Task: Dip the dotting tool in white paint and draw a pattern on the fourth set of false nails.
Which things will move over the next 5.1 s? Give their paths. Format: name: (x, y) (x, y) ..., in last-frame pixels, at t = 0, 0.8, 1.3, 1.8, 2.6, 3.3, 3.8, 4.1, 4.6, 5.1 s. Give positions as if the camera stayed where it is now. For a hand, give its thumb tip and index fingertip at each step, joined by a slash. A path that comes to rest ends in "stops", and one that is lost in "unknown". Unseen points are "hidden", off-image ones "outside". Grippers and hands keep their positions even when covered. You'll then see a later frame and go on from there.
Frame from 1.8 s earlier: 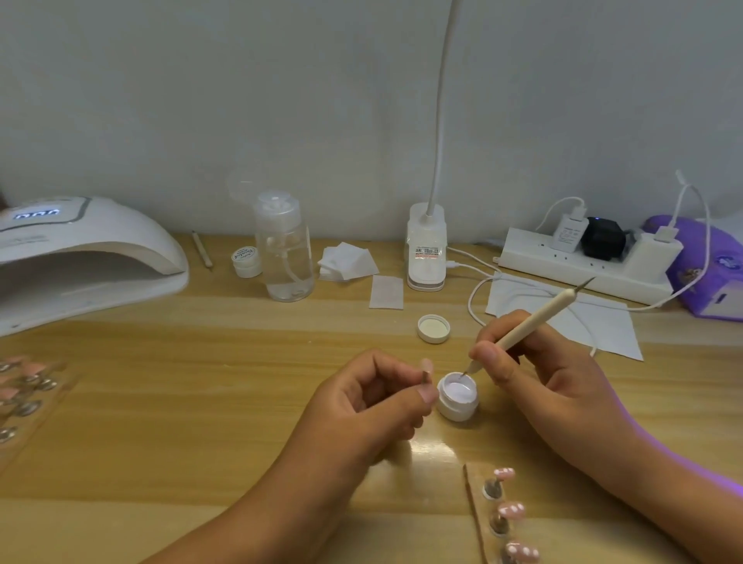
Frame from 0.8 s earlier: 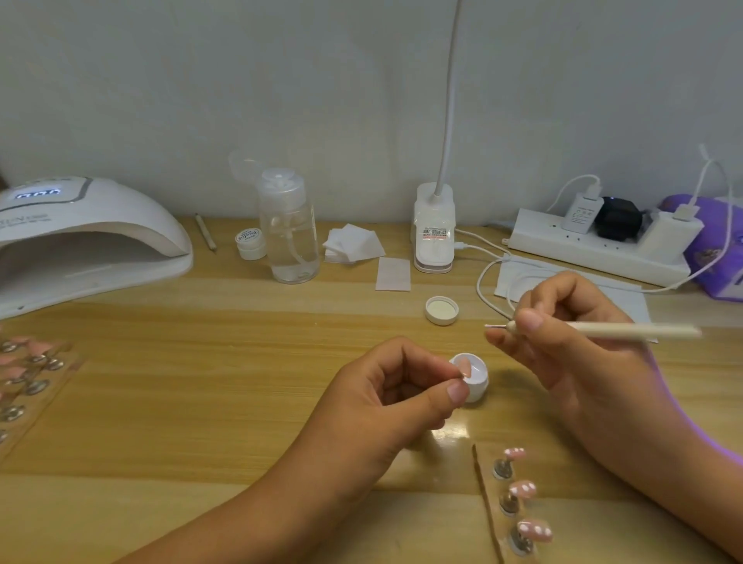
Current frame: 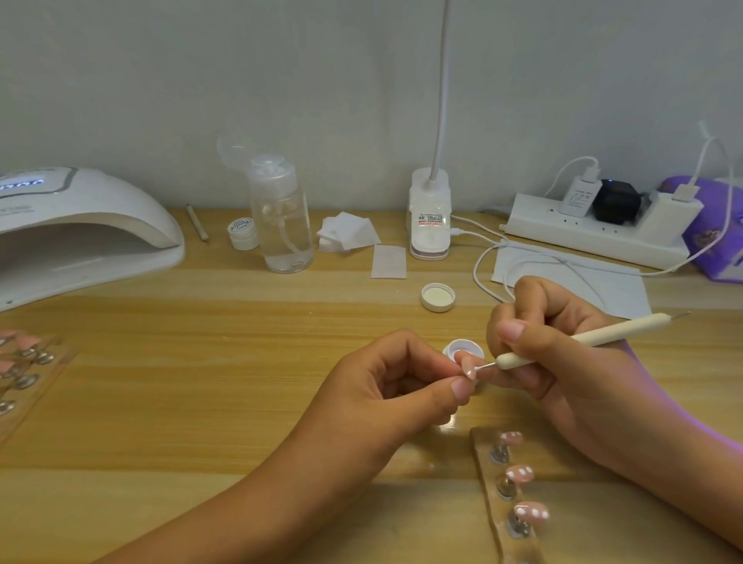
cream dotting tool: (583, 341) (582, 344) (580, 344) (580, 344) (522, 297) (586, 281) (595, 353) stops
pink false nail on metal stand: (469, 370) (469, 371) (470, 371) (469, 372) (429, 324) (448, 349) (466, 370) stops
left hand: (482, 395)/(474, 389) (479, 398)/(473, 396) (479, 396)/(474, 390) (485, 396)/(472, 392) (461, 347)/(443, 325) (461, 372)/(460, 359) (481, 392)/(473, 393) (480, 397)/(474, 394) stops
right hand: (500, 336)/(535, 349) (499, 335)/(538, 349) (501, 337)/(537, 351) (502, 335)/(537, 352) (479, 324)/(467, 333) (530, 315)/(527, 303) (514, 338)/(533, 351) (509, 342)/(530, 353) (507, 347)/(526, 355) (500, 349)/(532, 357)

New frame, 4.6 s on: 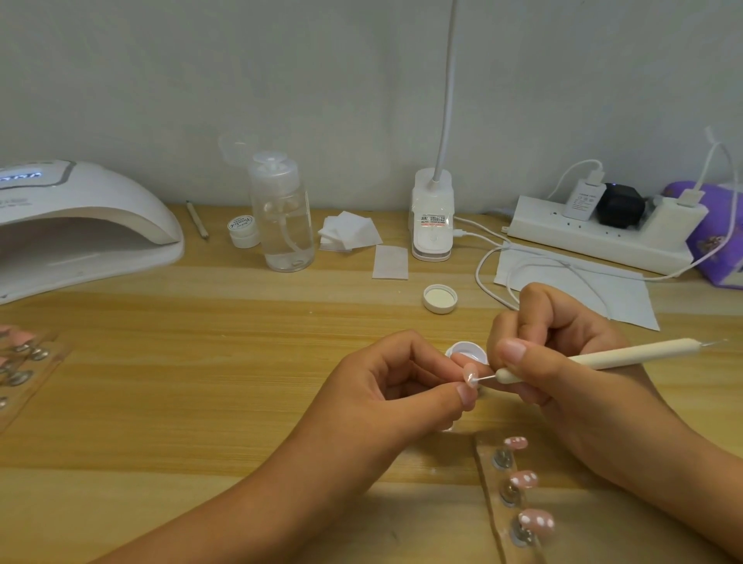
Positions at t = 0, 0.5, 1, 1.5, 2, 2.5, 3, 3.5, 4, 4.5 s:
cream dotting tool: (599, 361) (600, 360) (615, 311) (535, 292) (522, 302) (619, 342) (603, 355) (601, 354) (585, 319) (529, 294)
pink false nail on metal stand: (470, 377) (471, 376) (459, 360) (438, 336) (442, 340) (466, 368) (471, 375) (471, 375) (454, 351) (437, 331)
left hand: (484, 401)/(479, 399) (485, 402)/(478, 398) (473, 380)/(468, 376) (453, 358)/(455, 347) (457, 362)/(460, 349) (481, 391)/(474, 383) (482, 400)/(481, 392) (485, 397)/(483, 391) (472, 375)/(467, 366) (472, 357)/(455, 344)
right hand: (514, 350)/(533, 359) (507, 352)/(539, 361) (544, 294)/(533, 288) (494, 330)/(480, 332) (485, 342)/(470, 344) (509, 330)/(540, 343) (505, 344)/(537, 356) (501, 347)/(530, 353) (496, 305)/(513, 287) (484, 320)/(468, 327)

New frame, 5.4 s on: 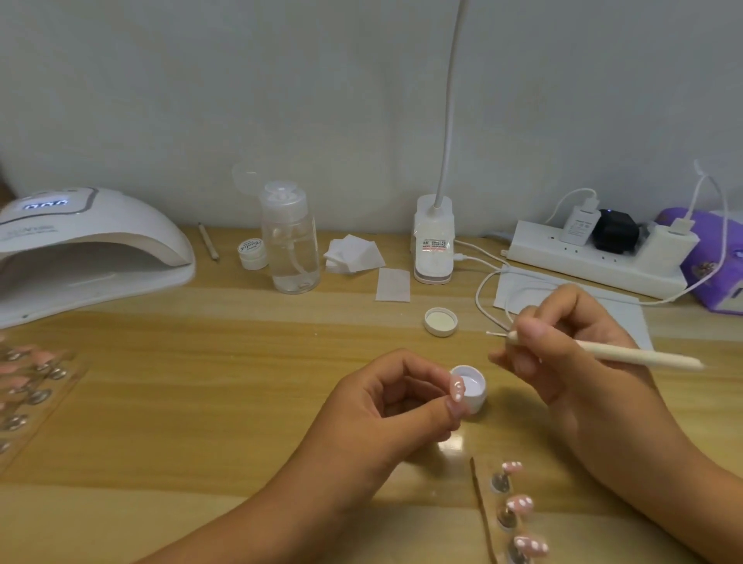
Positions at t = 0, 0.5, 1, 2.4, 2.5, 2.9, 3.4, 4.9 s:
cream dotting tool: (605, 351) (588, 368) (578, 373) (529, 321) (516, 326) (511, 330) (512, 330) (586, 371)
pink false nail on metal stand: (457, 390) (467, 397) (468, 401) (444, 370) (447, 371) (450, 375) (449, 377) (473, 408)
left hand: (480, 412)/(470, 399) (484, 424)/(475, 415) (480, 423)/(477, 416) (455, 395)/(461, 383) (456, 397)/(466, 383) (463, 399)/(467, 383) (461, 397)/(465, 386) (485, 432)/(482, 419)
right hand: (515, 339)/(538, 346) (501, 363)/(542, 383) (506, 366)/(532, 382) (480, 339)/(469, 358) (473, 344)/(460, 361) (468, 351)/(459, 366) (468, 350)/(459, 364) (494, 365)/(529, 382)

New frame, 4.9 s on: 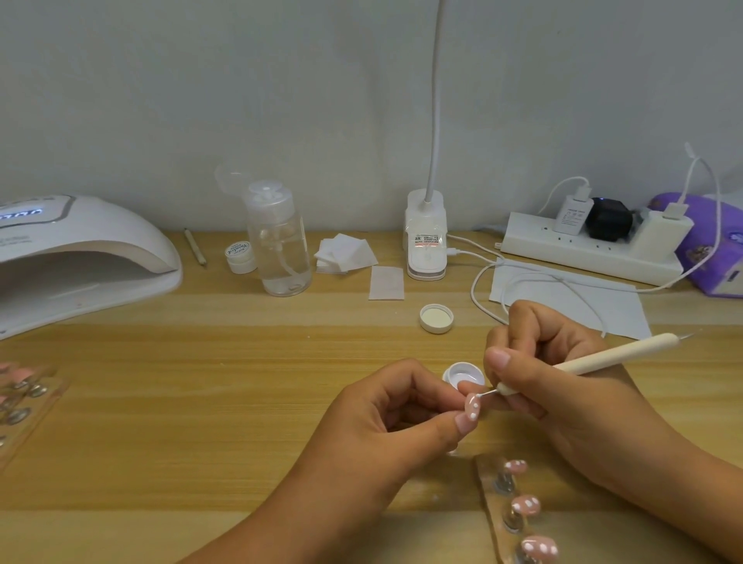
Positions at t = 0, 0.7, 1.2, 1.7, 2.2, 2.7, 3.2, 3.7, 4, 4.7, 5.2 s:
cream dotting tool: (589, 363) (588, 363) (587, 363) (588, 364) (587, 366) (612, 347) (535, 319) (510, 329) (567, 307) (588, 363) (585, 364)
pink false nail on metal stand: (472, 407) (473, 406) (473, 405) (473, 407) (472, 406) (465, 395) (430, 357) (436, 362) (445, 371) (463, 393) (463, 394)
left hand: (486, 431)/(483, 419) (485, 430)/(483, 420) (488, 428)/(483, 418) (487, 427)/(481, 423) (483, 425)/(478, 421) (477, 413)/(474, 411) (444, 382)/(451, 367) (450, 387)/(453, 367) (460, 390)/(457, 383) (483, 419)/(471, 413) (485, 420)/(471, 411)
right hand: (492, 362)/(529, 377) (491, 364)/(529, 377) (493, 362)/(529, 377) (489, 362)/(529, 376) (493, 365)/(528, 376) (520, 313)/(522, 322) (480, 339)/(470, 355) (465, 352)/(458, 367) (486, 323)/(493, 332) (497, 370)/(532, 371) (501, 366)/(526, 371)

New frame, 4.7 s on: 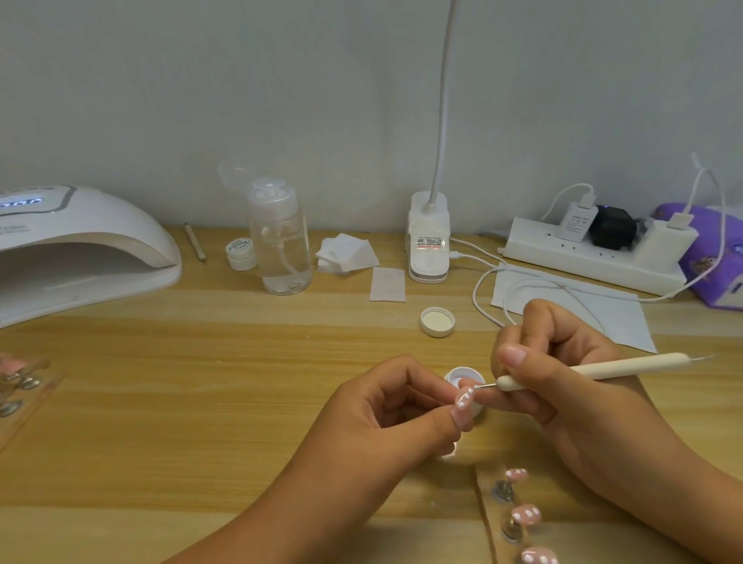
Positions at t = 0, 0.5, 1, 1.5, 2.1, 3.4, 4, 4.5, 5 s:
cream dotting tool: (594, 371) (592, 373) (590, 377) (590, 372) (601, 340) hidden (534, 330) (622, 350) (597, 362)
pink false nail on metal stand: (466, 398) (465, 399) (466, 401) (468, 400) outside hidden hidden hidden hidden
larger pink false nail on metal stand: hidden hidden hidden hidden outside hidden (438, 352) (460, 383) (469, 395)
left hand: (486, 425)/(474, 419) (488, 426)/(474, 416) (485, 428)/(473, 420) (488, 425)/(474, 419) outside unknown
right hand: (501, 375)/(536, 377) (506, 371)/(531, 377) (508, 369)/(532, 378) (496, 359)/(535, 371) (517, 303)/(556, 333) unknown

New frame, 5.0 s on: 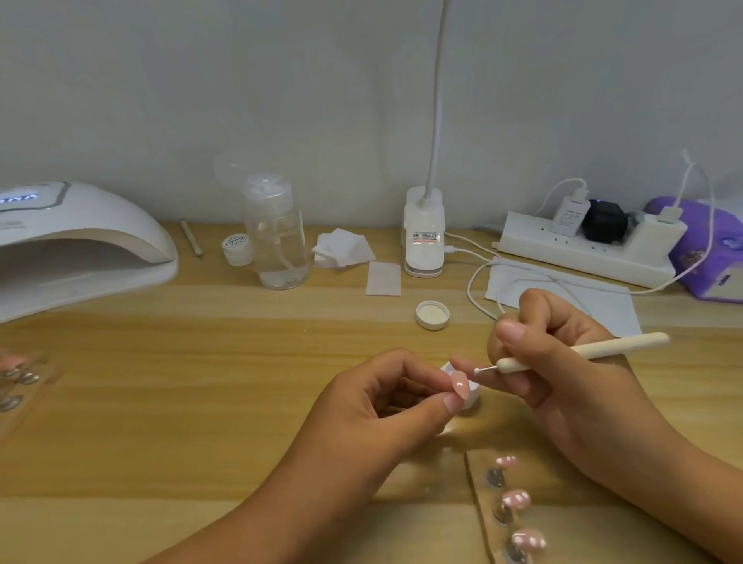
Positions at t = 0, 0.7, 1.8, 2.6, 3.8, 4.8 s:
cream dotting tool: (584, 351) (574, 364) (573, 367) (574, 364) stops
right hand: (497, 342)/(536, 362) (491, 357)/(521, 372) (491, 359)/(524, 372) stops

